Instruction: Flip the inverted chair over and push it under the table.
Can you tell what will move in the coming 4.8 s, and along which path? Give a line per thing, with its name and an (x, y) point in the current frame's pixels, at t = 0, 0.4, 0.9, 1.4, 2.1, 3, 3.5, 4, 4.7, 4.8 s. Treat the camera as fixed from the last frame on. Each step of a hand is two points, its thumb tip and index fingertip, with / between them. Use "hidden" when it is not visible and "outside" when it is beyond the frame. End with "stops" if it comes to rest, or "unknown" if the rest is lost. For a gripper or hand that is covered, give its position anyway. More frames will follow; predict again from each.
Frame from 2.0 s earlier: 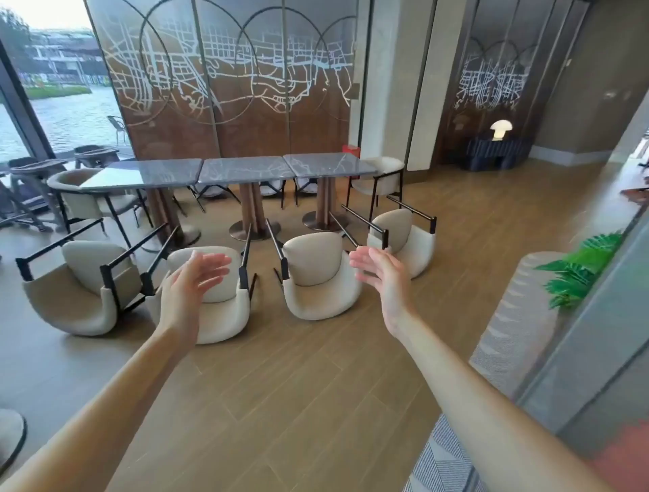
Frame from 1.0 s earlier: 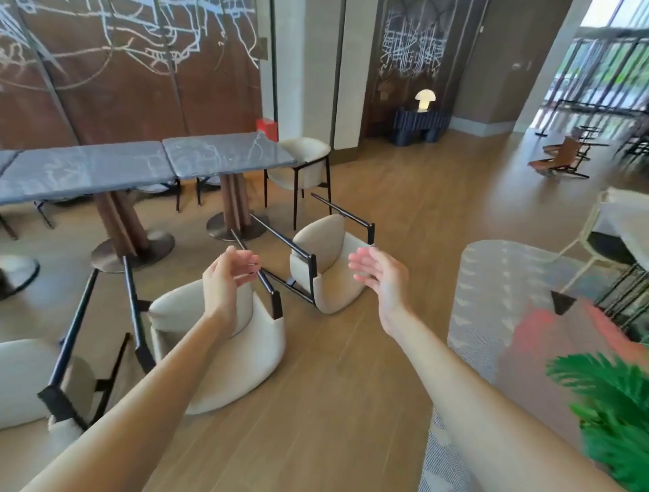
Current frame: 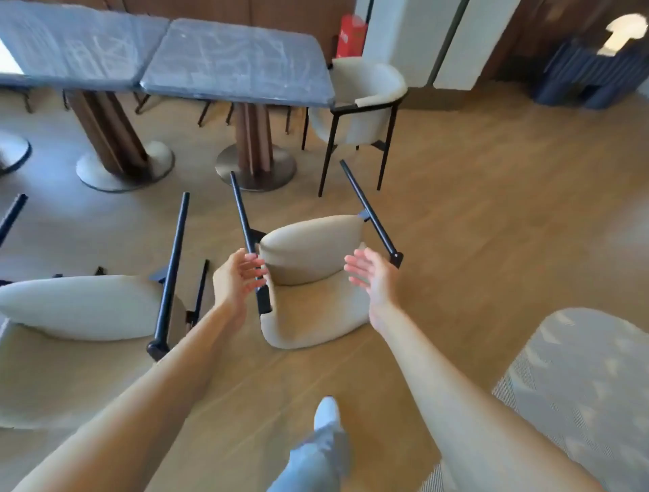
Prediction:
cream armchair with black legs: (314, 276) (314, 276) (314, 276) (308, 293) (318, 284) (306, 211) (299, 192) (294, 199) (303, 199) (303, 199)
left hand: (243, 256)/(256, 263) (288, 280)/(299, 281) (325, 329)/(324, 342) (308, 334)/(304, 345) (321, 338)/(311, 353) (331, 247)/(322, 217) (318, 205)/(310, 185) (316, 198)/(308, 178) (240, 121)/(240, 126) (205, 112)/(207, 120)
right hand: (364, 256)/(351, 257) (369, 247)/(363, 252) (347, 324)/(351, 329) (342, 321)/(342, 327) (364, 322)/(368, 331) (357, 210)/(367, 230) (344, 177)/(361, 192) (345, 172)/(359, 186) (315, 114)/(316, 118) (285, 100)/(283, 103)

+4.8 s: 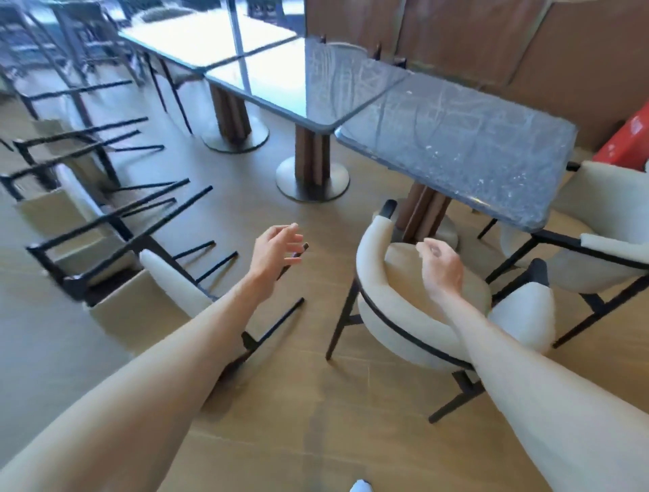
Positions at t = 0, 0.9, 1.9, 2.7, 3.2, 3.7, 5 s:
cream armchair with black legs: (162, 304) (162, 304) (162, 304) (204, 348) (206, 346) (195, 333) (248, 230)
left hand: (295, 230)/(299, 235) outside (109, 302)/(107, 311) (151, 361)/(149, 371) (145, 358)/(144, 363) (105, 351)/(99, 358) (136, 225)/(157, 210)
right hand: (419, 244)/(420, 242) (69, 217)/(68, 214) (127, 327)/(124, 327) (169, 377)/(172, 388) (162, 376)/(168, 383) (121, 373)/(127, 386) (155, 247)/(179, 226)

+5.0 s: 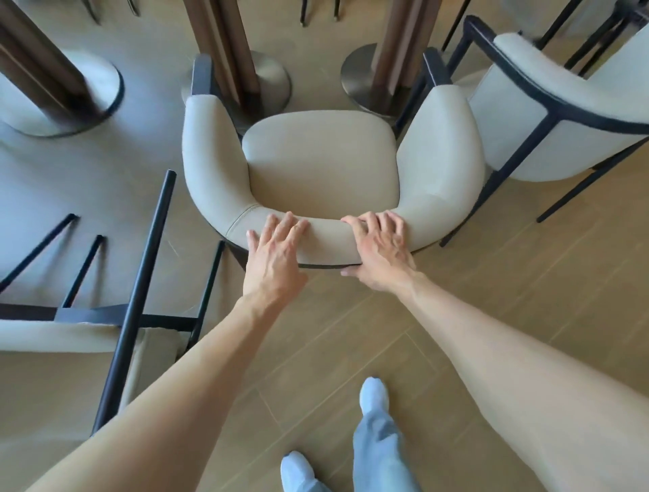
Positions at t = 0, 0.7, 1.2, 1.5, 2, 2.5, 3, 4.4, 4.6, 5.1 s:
cream armchair with black legs: (76, 380) (76, 380) (76, 380) (76, 380) (76, 380) (76, 380) (76, 380) (135, 373) (127, 383) (90, 356)
left hand: (297, 267)/(302, 221) (311, 213)/(304, 190) outside unknown
right hand: (341, 272)/(346, 218) (330, 222)/(340, 181) outside/(2, 249) outside outside outside outside (96, 450)/(114, 450) (67, 486)/(88, 487) outside

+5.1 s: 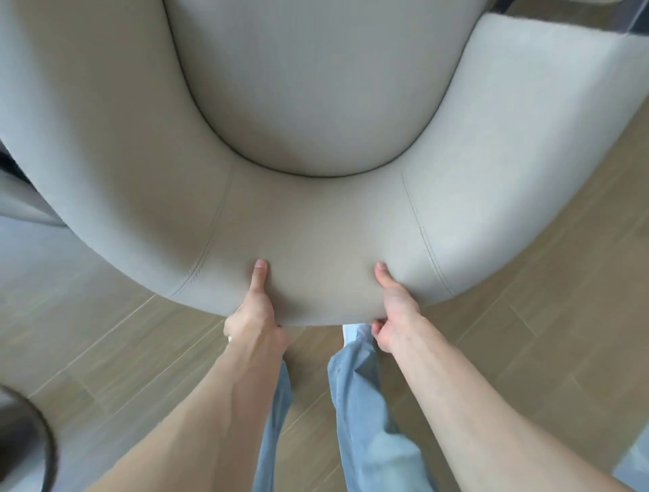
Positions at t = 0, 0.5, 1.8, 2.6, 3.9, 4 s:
cream armchair with black legs: (319, 152) (316, 57) outside outside stops
left hand: (264, 255)/(253, 298) (260, 106)/(250, 177) outside outside outside outside
right hand: (372, 257)/(371, 280) (421, 144)/(471, 128) outside outside outside outside

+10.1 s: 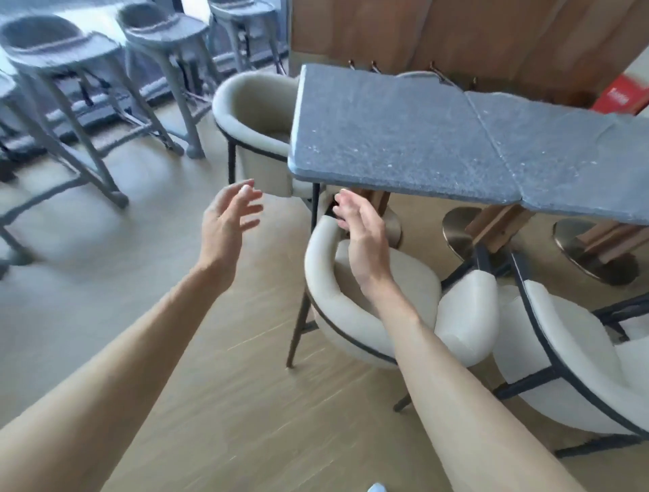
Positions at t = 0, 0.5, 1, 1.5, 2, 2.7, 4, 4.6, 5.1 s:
left hand: (248, 189)/(257, 184) outside outside outside outside outside (349, 5)/(345, 11) (332, 52)/(326, 58) (320, 101)/(317, 106)
right hand: (340, 199)/(334, 193) outside outside outside outside outside outside (308, 44)/(310, 48) (309, 103)/(306, 106)

